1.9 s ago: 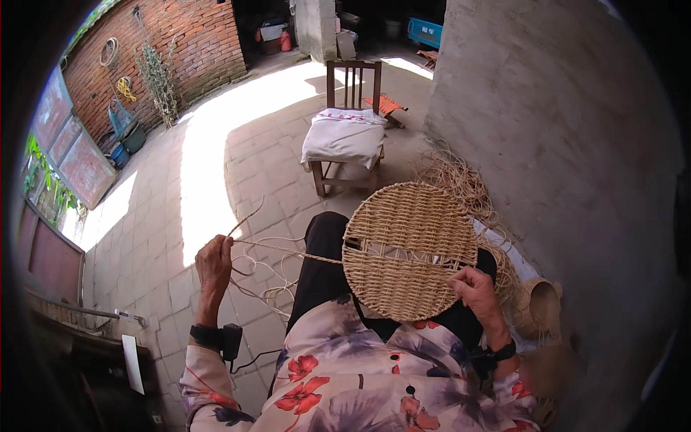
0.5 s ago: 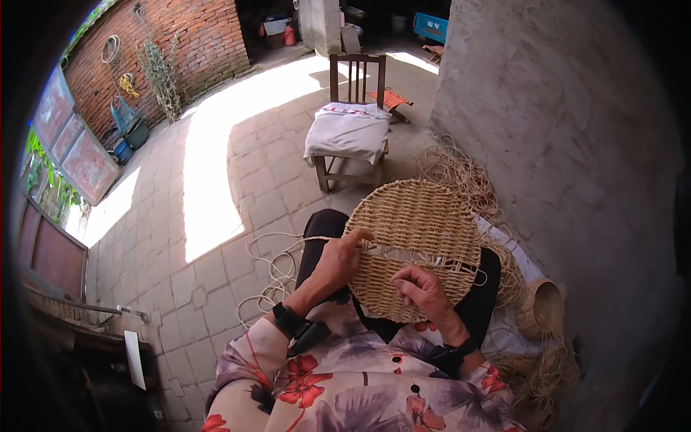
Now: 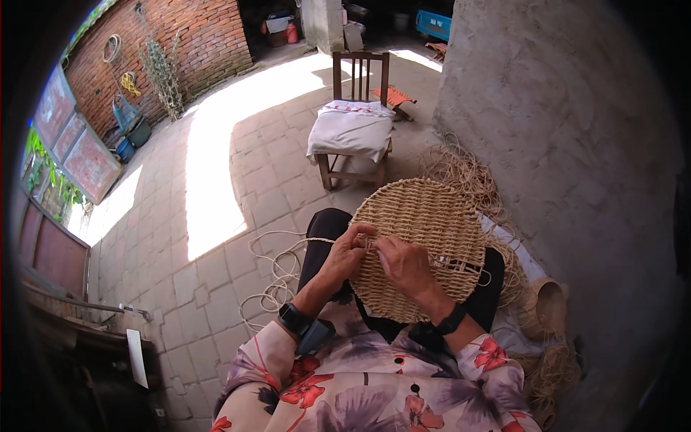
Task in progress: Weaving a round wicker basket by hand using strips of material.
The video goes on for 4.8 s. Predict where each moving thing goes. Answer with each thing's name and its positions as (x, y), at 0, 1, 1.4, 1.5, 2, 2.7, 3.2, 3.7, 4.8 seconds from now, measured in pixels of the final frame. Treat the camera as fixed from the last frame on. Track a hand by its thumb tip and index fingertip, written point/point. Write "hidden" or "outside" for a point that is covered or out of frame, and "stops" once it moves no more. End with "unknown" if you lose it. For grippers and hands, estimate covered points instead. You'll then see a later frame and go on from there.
short straw weaving strand: (373, 242) (425, 261) (425, 254) (420, 254) (434, 253) (442, 260) (465, 263) (454, 258) (470, 270)
left hand: (364, 252)/(374, 233) (383, 255)/(389, 250) (384, 260)/(397, 236) (385, 261)/(395, 234) (392, 245)/(399, 230) (392, 260)/(394, 257) (415, 261)/(426, 253) (417, 268)/(426, 240) (592, 391)/(602, 382)
right hand: (383, 253)/(381, 246) (416, 270)/(411, 265) (412, 267)/(412, 261) (410, 264)/(410, 257) (426, 262)/(429, 259) (431, 267)/(435, 264) (444, 263)/(449, 261) (436, 266)/(438, 260) (479, 244)/(481, 243)

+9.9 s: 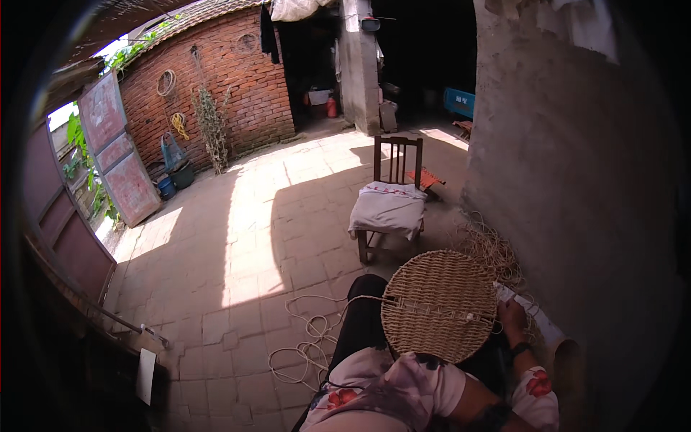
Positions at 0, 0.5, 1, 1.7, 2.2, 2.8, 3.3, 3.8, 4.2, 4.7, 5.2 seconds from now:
short straw weaving strand: (470, 318) (470, 318) (470, 318) (470, 318) (465, 313) (454, 316) (464, 310) (488, 311) (472, 315) (470, 317) (433, 307)
right hand: (501, 304)/(505, 309) (499, 301)/(503, 306) (495, 302)/(501, 308) (500, 301)/(502, 300) (469, 315)/(470, 311) (454, 327)/(457, 311) (464, 312)/(462, 311) (499, 301)/(487, 305) (476, 317)/(476, 310) (474, 323)/(474, 320) (436, 316)/(435, 311)

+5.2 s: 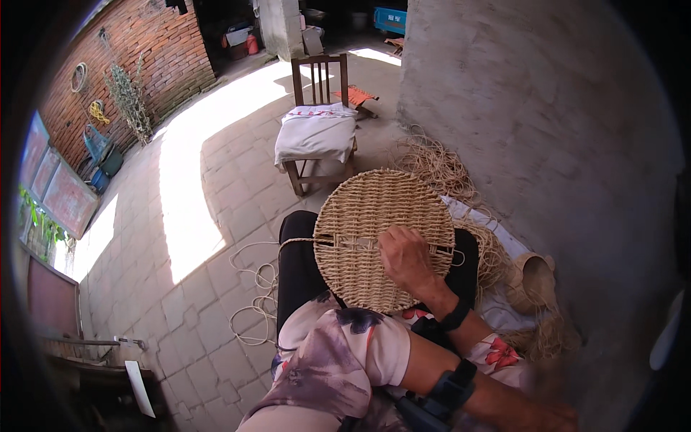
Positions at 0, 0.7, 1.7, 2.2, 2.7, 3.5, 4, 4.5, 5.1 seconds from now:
short straw weaving strand: (379, 243) (387, 247) (429, 250) (418, 251) (417, 250) (433, 251) (433, 256) (430, 255) (424, 256)
left hand: outside outside outside outside outside (425, 258)/(426, 247) (425, 258)/(423, 256) (425, 257)/(424, 254) (417, 245)/(418, 250)
right hand: (385, 251)/(382, 247) (358, 252)/(357, 249) (435, 251)/(436, 252) (429, 253)/(428, 246) (422, 253)/(425, 252) (439, 245)/(441, 251) (437, 246)/(440, 259) (434, 254)/(437, 257) (448, 246)/(445, 245)

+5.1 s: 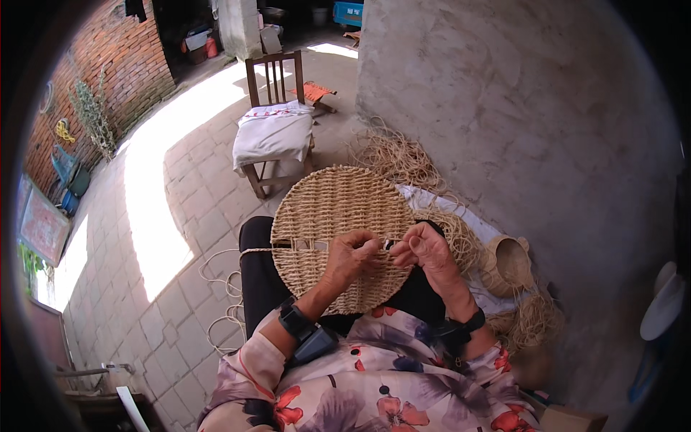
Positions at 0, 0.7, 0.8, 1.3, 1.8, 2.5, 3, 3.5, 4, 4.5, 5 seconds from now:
left hand: (377, 241)/(379, 246) (373, 236)/(376, 242) (375, 240)/(377, 246) (376, 243)/(378, 248) (378, 245)/(379, 246) (380, 242)/(381, 244) (380, 242)/(381, 244) (386, 246)/(383, 246) (375, 245)/(379, 239) (369, 245)/(368, 243) (369, 263)/(365, 258)
right hand: (409, 241)/(406, 239) (392, 250)/(391, 249) (393, 245)/(391, 246) (390, 249)/(387, 247) (387, 247)/(389, 246) (393, 247)/(397, 242) (391, 238)/(398, 241) (391, 243)/(397, 243) (385, 237)/(390, 253) (381, 250)/(383, 244) (383, 252)/(377, 250)

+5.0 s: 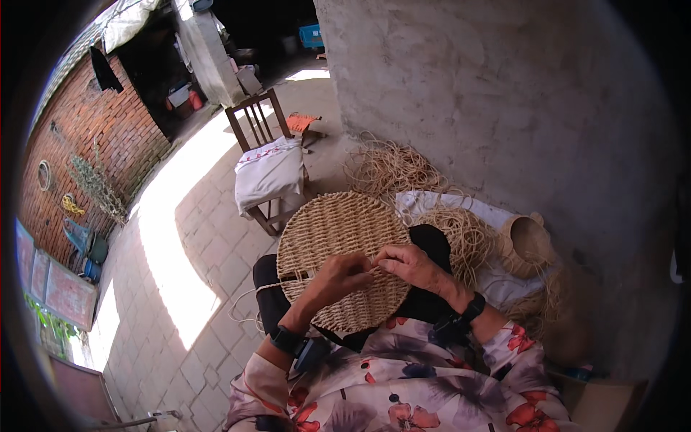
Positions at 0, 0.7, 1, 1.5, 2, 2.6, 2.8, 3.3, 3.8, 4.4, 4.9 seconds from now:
short straw weaving strand: (375, 266) (375, 264) (377, 263) (379, 257) (372, 266) (385, 263) (386, 263) (381, 259) (384, 257) (382, 263) (359, 263)
left hand: (370, 279)/(366, 275) (371, 268)/(368, 265) (373, 268)/(369, 266) (373, 262)/(370, 257) (371, 269)/(370, 262) (383, 277)/(384, 271) (383, 276)/(381, 270) (376, 268)/(373, 267) (367, 265)/(368, 254) (354, 272)/(363, 260) (347, 273)/(348, 266)
right hand: (382, 265)/(377, 264) (381, 266)/(379, 265) (384, 266)/(384, 263) (382, 259)/(383, 254) (375, 259)/(377, 256) (388, 254)/(386, 250) (393, 254)/(389, 249) (389, 262)/(388, 259) (397, 261)/(399, 260) (396, 267)/(400, 263) (379, 264)/(379, 263)

